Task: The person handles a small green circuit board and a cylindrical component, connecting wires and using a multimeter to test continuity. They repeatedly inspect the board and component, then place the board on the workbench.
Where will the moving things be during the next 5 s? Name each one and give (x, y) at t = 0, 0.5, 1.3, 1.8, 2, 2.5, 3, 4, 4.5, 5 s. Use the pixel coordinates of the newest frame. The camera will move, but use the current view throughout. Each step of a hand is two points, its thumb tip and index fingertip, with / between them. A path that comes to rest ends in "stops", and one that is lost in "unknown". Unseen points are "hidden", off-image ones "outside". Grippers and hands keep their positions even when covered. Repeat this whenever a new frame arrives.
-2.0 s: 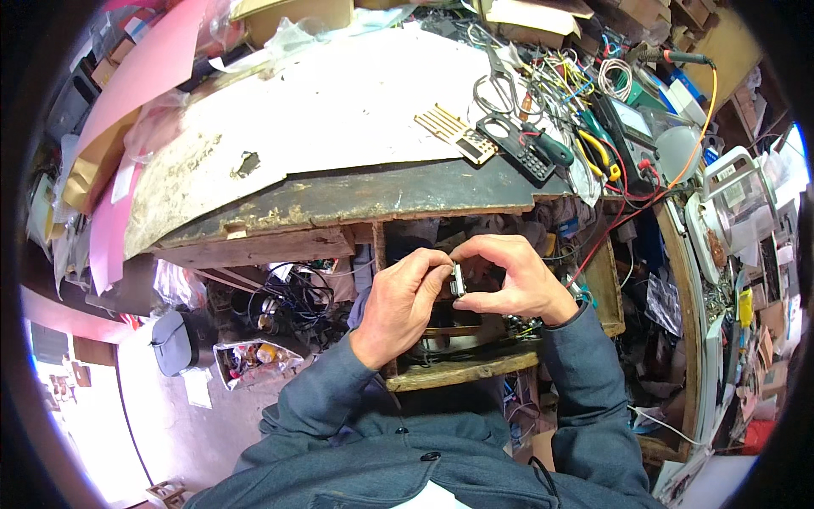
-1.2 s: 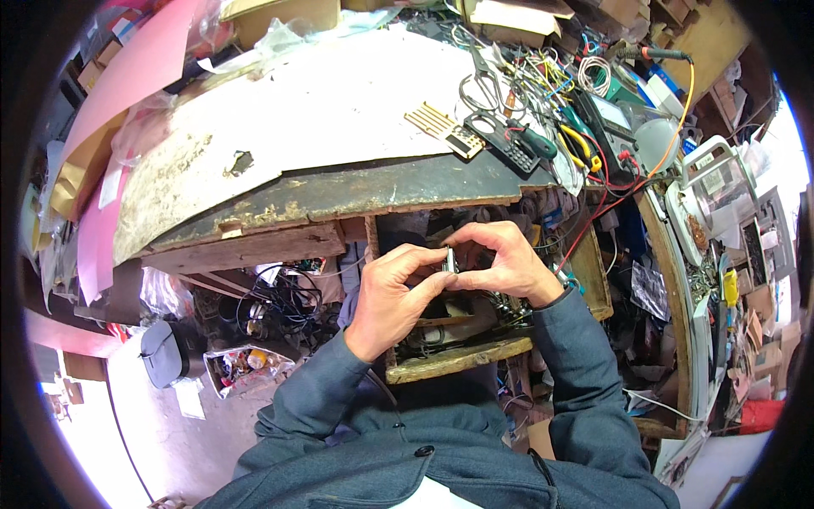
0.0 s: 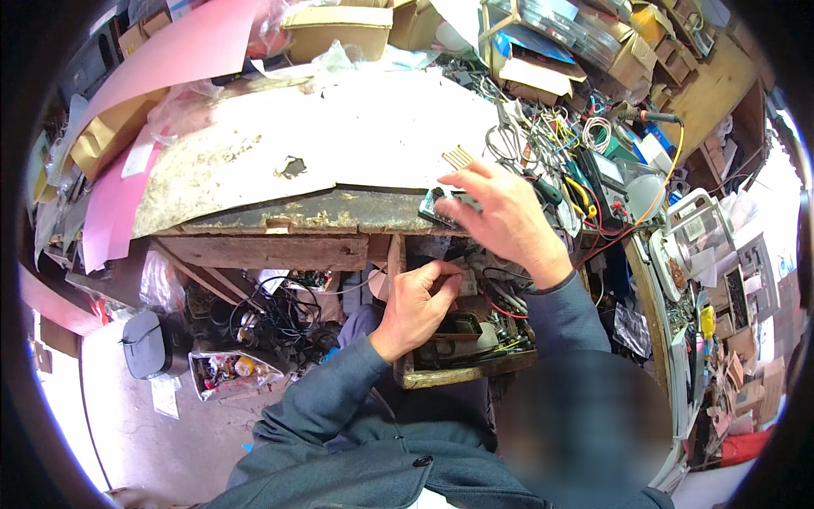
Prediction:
right hand: (448, 206)/(455, 182) (477, 159)/(483, 151) (467, 168)/(469, 164) (459, 166)/(460, 166) (451, 166)/(455, 164) (456, 138)/(462, 133) (443, 130)/(448, 127) (433, 110)/(434, 111) (403, 104)/(409, 105) (403, 113)/(407, 114)

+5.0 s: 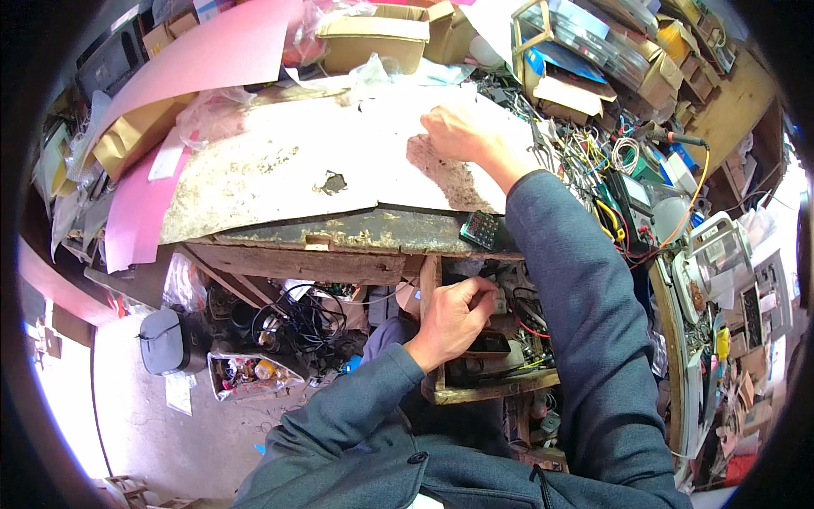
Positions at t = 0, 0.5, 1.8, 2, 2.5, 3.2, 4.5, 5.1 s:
left hand: (490, 295)/(492, 291) (490, 294)/(492, 295) (475, 286)/(479, 288) (473, 286)/(476, 287) (473, 287)/(475, 288) (484, 297)/(487, 297) stops
right hand: (437, 131)/(440, 132) (467, 152)/(467, 149) (453, 188)/(460, 176) (451, 189)/(461, 177) (464, 193)/(471, 189) (496, 171)/(493, 170) (484, 186)/(483, 180) (480, 179)/(487, 170)

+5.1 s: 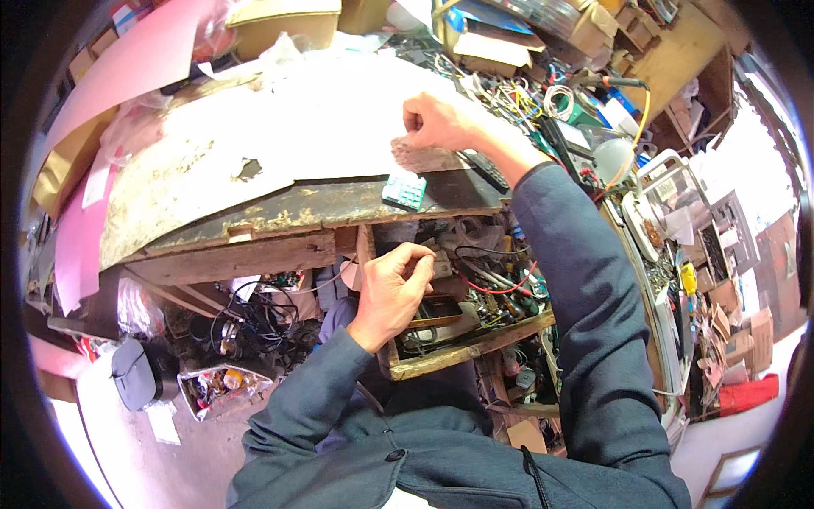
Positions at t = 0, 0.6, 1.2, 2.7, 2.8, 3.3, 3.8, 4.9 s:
left hand: (429, 260)/(433, 259) (436, 274)/(433, 270) (435, 282)/(430, 280) (442, 284)/(435, 280) stops
right hand: (408, 140)/(415, 131) (600, 212)/(603, 204) (669, 300)/(671, 297) (428, 144)/(432, 146) (425, 144)/(430, 145) (411, 137)/(415, 133) (410, 142)/(421, 143) (410, 142)/(415, 135)

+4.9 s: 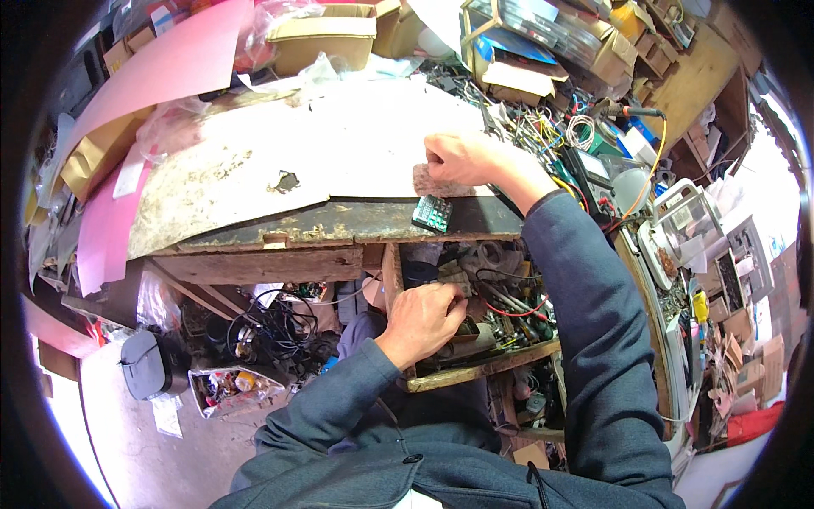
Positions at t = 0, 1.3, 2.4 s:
right hand: (435, 167)/(440, 160) (454, 169)/(463, 160) (680, 328)/(682, 330)

